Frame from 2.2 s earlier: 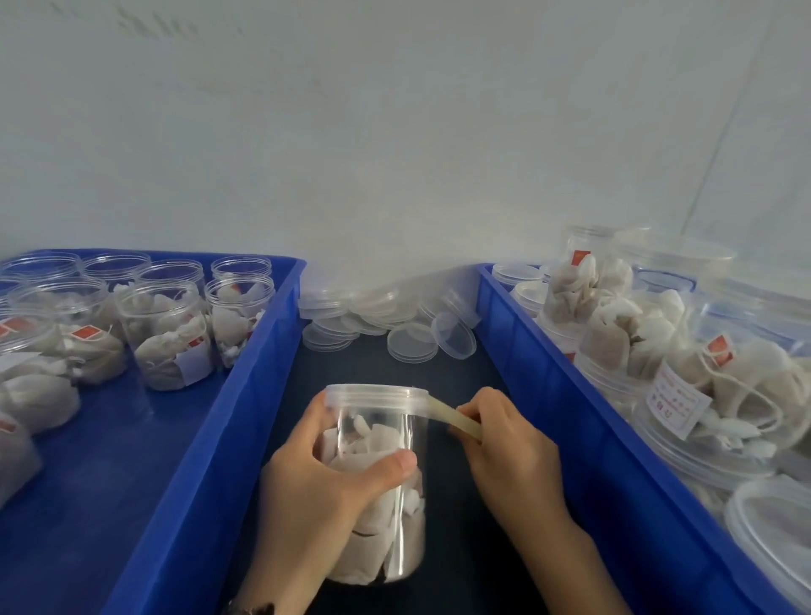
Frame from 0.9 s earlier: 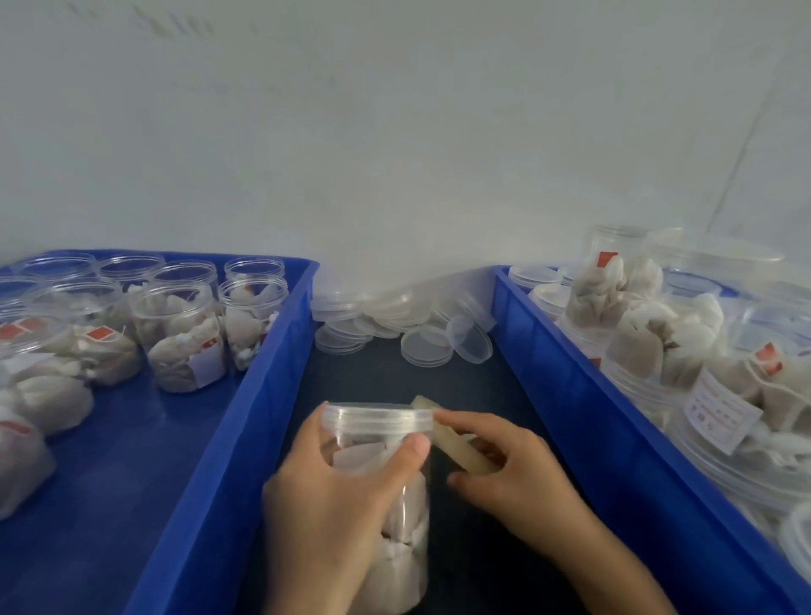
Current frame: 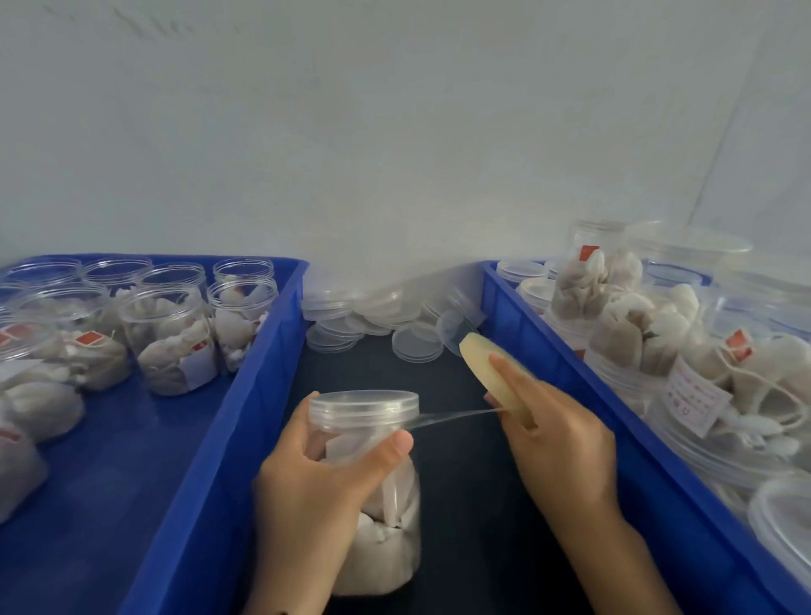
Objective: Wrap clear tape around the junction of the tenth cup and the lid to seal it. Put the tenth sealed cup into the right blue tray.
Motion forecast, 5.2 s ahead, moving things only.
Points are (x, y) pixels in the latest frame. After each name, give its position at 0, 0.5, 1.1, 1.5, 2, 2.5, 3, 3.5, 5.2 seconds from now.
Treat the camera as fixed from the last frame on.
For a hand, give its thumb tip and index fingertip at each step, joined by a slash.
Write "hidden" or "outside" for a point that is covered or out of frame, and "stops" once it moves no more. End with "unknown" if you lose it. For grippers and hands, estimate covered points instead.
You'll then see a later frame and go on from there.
lidded clear cup of white sachets: (367, 492) (427, 518) (413, 494) (371, 498) (378, 490) (372, 480) (425, 501) (371, 497) hidden
roll of clear tape: (497, 378) (448, 398) (458, 403) (455, 421) (466, 407) (456, 400) (411, 386) (449, 419) (449, 419)
left hand: (421, 445)/(354, 390) (444, 503)/(425, 405) (439, 467)/(391, 377) (435, 457)/(348, 387) (437, 456)/(360, 401) (446, 460)/(357, 414) (426, 502)/(400, 458) (430, 482)/(341, 434) unknown
right hand: (501, 420)/(501, 361) (462, 429)/(436, 376) (441, 424)/(450, 415) (428, 452)/(422, 364) (428, 431)/(429, 383) (422, 415)/(431, 367) (378, 397)/(390, 372) (423, 397)/(402, 398) unknown

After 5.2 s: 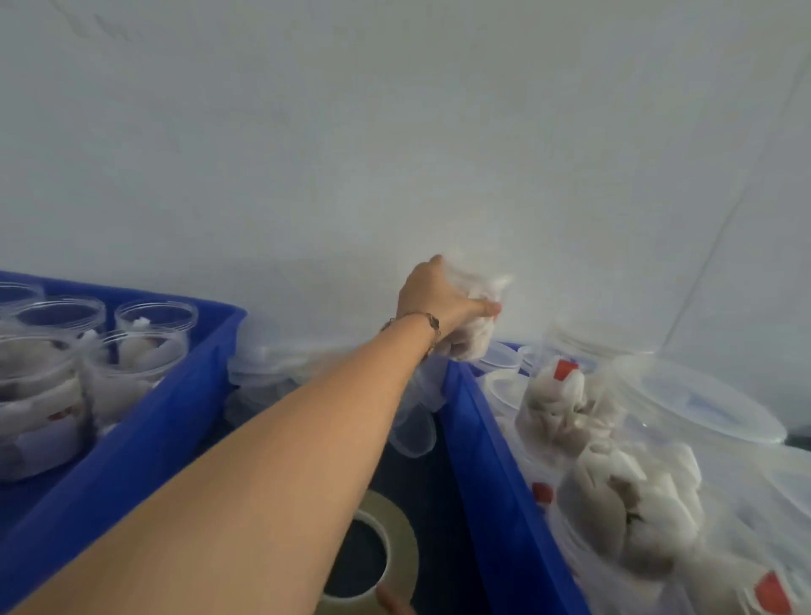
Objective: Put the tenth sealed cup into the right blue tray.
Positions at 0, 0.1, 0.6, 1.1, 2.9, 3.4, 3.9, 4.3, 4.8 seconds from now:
wide lidded clear cup of white sachets: (653, 476) (653, 476) (653, 476) (653, 476) hidden hidden (566, 385) stops

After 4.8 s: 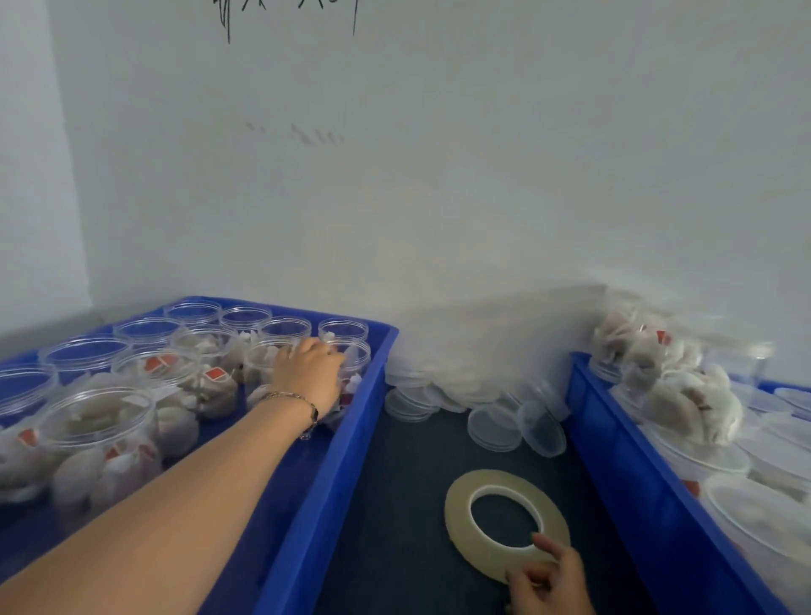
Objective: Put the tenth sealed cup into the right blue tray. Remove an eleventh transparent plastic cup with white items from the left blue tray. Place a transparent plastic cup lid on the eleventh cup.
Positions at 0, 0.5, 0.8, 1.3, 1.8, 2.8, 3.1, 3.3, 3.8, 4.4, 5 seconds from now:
clear cup of white sachets with red tags: (342, 380) (349, 317) (445, 396) (431, 521) (431, 509) (438, 512) (442, 523) (445, 524) (442, 518) stops
transparent plastic lid: (541, 429) (541, 429) (541, 429) (541, 429) (541, 429) (524, 409) (447, 466) (450, 470) (451, 476) (445, 475) (444, 475)
left hand: (343, 374)/(344, 360) (352, 305)/(353, 290) (445, 337)/(449, 332) (477, 498)/(472, 469) (479, 564)/(377, 473) (484, 565)/(400, 485) (490, 582)/(410, 488) (495, 587)/(409, 486) (489, 581)/(405, 490) (486, 586)/(411, 471) (483, 588)/(425, 501)
right hand: (497, 583)/(515, 543) (505, 571)/(519, 532) (522, 573)/(533, 535) (526, 572)/(539, 533) (537, 470)/(539, 448) (557, 410)/(562, 387) (490, 449)/(454, 444) (440, 464)/(452, 439) (435, 519)/(444, 446) (435, 513)/(443, 451) (413, 518)/(426, 446)

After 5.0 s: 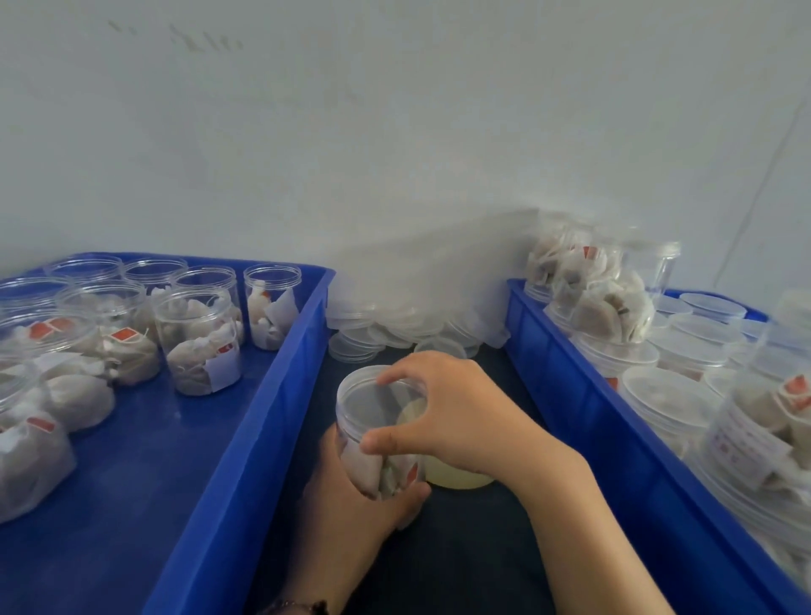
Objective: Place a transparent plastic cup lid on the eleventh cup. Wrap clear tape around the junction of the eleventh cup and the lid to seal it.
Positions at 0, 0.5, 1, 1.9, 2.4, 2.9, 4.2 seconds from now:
roll of clear tape: (456, 467) (456, 467) (456, 467) (456, 467) (456, 467) (472, 443) (469, 460)
clear cup of white sachets with red tags: (383, 440) (388, 445) (385, 443) (384, 448) (397, 459) (389, 447) (381, 425)
transparent plastic lid: (384, 399) (387, 403) (385, 402) (382, 408) (396, 414) (390, 404) (381, 382)
left hand: (428, 496)/(369, 430) (432, 485)/(357, 414) (433, 493)/(348, 412) (433, 497)/(384, 435) (455, 509)/(403, 434) (438, 493)/(366, 416) (435, 464)/(438, 461)
right hand: (352, 442)/(363, 375) (395, 365)/(426, 389) (456, 329)/(441, 356) (326, 455)/(350, 354) (347, 417)/(343, 384) (425, 497)/(435, 447) (464, 464)/(478, 467)

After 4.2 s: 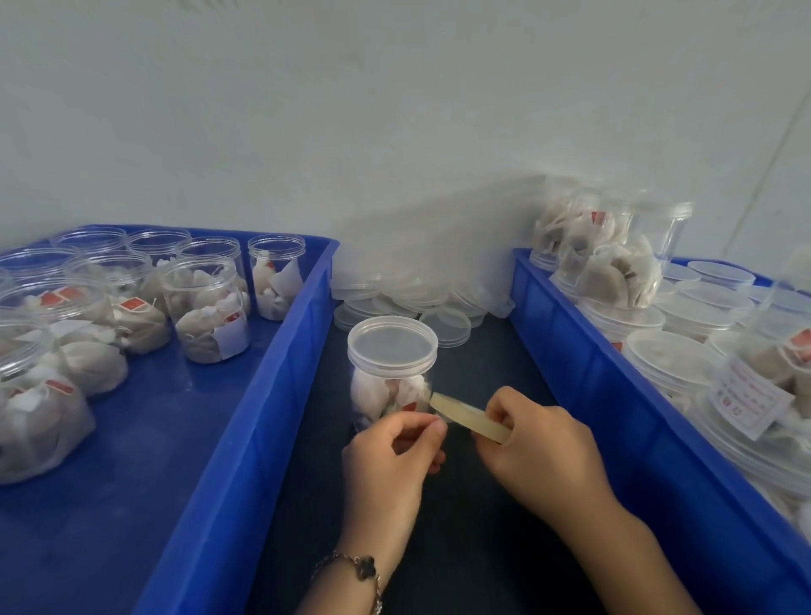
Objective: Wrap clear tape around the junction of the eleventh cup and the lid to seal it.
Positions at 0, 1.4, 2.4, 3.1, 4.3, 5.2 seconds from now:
roll of clear tape: (474, 418) (478, 426) (511, 358) (511, 354) (513, 369) (494, 375)
clear cup of white sachets with red tags: (392, 384) (392, 384) (392, 384) (392, 381) (443, 439) (418, 442)
transparent plastic lid: (393, 344) (393, 344) (393, 344) (391, 339) (452, 368) (415, 379)
left hand: (441, 422)/(444, 419) (381, 396)/(386, 411) (355, 377)/(357, 392) (365, 361)/(342, 380) (478, 468)/(413, 386) (441, 398)/(382, 348)
right hand: (469, 423)/(483, 425) (467, 460)/(492, 465) (471, 367)/(519, 405) (473, 356)/(507, 389) (519, 382)/(521, 392) (488, 391)/(489, 388)

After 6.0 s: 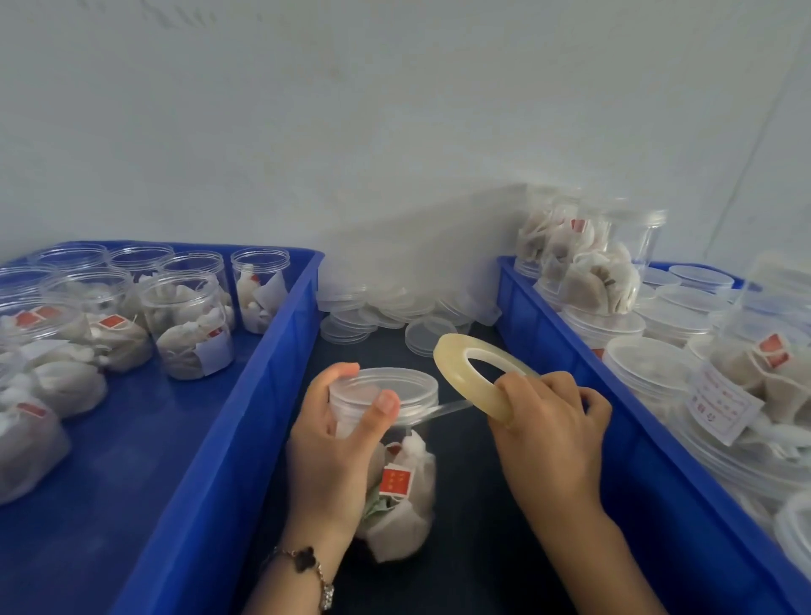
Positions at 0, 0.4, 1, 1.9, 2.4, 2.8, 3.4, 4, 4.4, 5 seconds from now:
roll of clear tape: (488, 377) (474, 380) (460, 396) (488, 394) (480, 398) (486, 381) (460, 389) (486, 390) (446, 388) (477, 396)
clear cup of white sachets with red tags: (388, 463) (415, 494) (426, 507) (432, 474) (405, 461) (423, 470) (448, 494) (439, 460) (395, 436) (383, 434)
transparent plastic lid: (384, 393) (413, 409) (435, 421) (453, 402) (410, 386) (431, 385) (471, 410) (451, 397) (392, 396) (391, 398)
left hand: (392, 397)/(366, 366) (399, 410)/(408, 387) (407, 421)/(420, 415) (466, 449)/(401, 357) (447, 438)/(381, 360) (460, 438)/(436, 391) (477, 495)/(474, 393) (414, 409)/(383, 351) (461, 450)/(355, 369) (451, 455)/(363, 354)
right hand: (492, 440)/(496, 416) (483, 411)/(483, 406) (467, 417)/(473, 422) (492, 406)/(497, 422) (474, 405)/(463, 393) (490, 388)/(481, 380) (472, 410)/(468, 404) (484, 398)/(488, 408) (445, 435)/(442, 380) (480, 417)/(466, 372)

